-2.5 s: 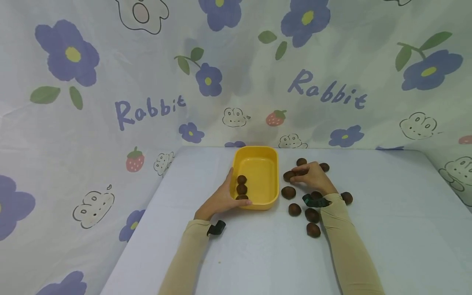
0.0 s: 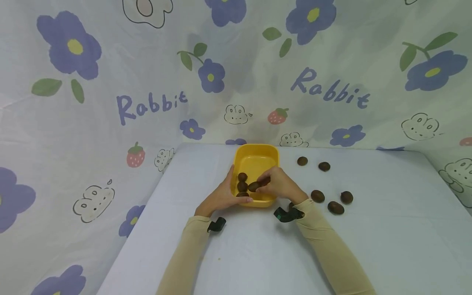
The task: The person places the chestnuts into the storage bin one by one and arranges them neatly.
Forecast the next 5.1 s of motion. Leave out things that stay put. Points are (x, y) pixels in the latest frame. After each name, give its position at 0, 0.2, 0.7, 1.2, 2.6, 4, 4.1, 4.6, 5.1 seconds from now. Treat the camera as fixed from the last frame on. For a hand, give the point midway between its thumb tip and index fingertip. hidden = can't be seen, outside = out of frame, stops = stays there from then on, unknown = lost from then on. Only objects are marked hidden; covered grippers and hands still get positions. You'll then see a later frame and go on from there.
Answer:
brown chestnut: (254, 187) (254, 190) (255, 194) (256, 196) stops
right hand: (248, 188) (248, 193) (249, 198) (249, 200) (305, 151) (321, 166) stops

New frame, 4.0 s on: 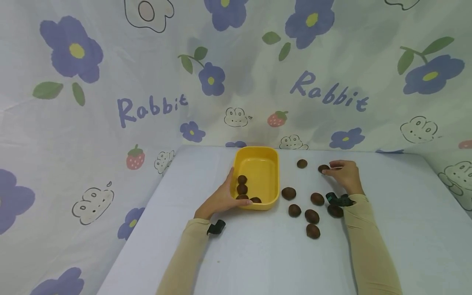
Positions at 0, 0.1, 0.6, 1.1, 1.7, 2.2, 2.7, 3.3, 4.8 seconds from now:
brown chestnut: (324, 169) (324, 168) (323, 169) (322, 169) (316, 165) (315, 166) (317, 166) (305, 161) (261, 179)
right hand: (320, 168) (320, 169) (318, 171) (318, 170) (313, 165) (309, 166) (311, 167) (301, 162) (256, 181)

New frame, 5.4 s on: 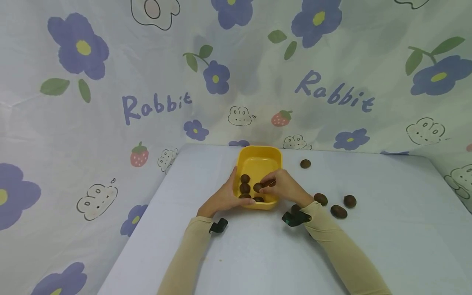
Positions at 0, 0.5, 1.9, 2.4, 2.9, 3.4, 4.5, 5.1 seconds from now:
right hand: (252, 189) (251, 192) (257, 179) (283, 162) (292, 173) (288, 184) (285, 193) (287, 193)

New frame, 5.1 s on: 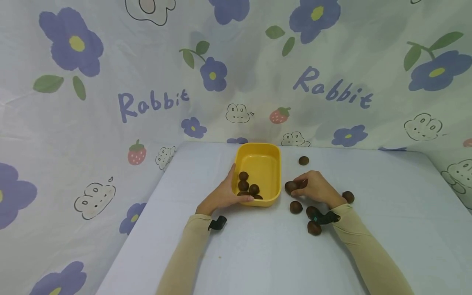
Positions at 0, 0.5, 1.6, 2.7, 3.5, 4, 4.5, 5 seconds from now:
brown chestnut: (291, 188) (290, 186) (280, 173) (254, 165) (252, 174) (253, 179) stops
right hand: (285, 191) (284, 189) (275, 175) (249, 167) (246, 177) (246, 182) (247, 183) (253, 170)

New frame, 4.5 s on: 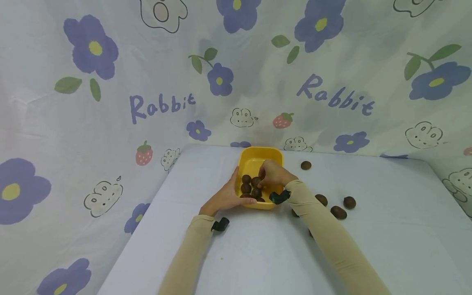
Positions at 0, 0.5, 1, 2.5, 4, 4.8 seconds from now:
brown chestnut: (305, 165) (305, 165) (305, 165) (306, 165) (299, 165) (283, 168)
right hand: (251, 185) (256, 172) (291, 151) (303, 164) (293, 164) (277, 169)

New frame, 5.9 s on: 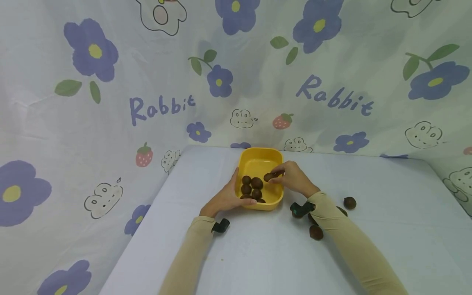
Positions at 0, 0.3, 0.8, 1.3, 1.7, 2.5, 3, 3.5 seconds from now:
brown chestnut: (268, 177) (267, 180) (267, 184) stops
right hand: (262, 180) (261, 183) (260, 186) (261, 188) (259, 185) (308, 169) (333, 177) (342, 188)

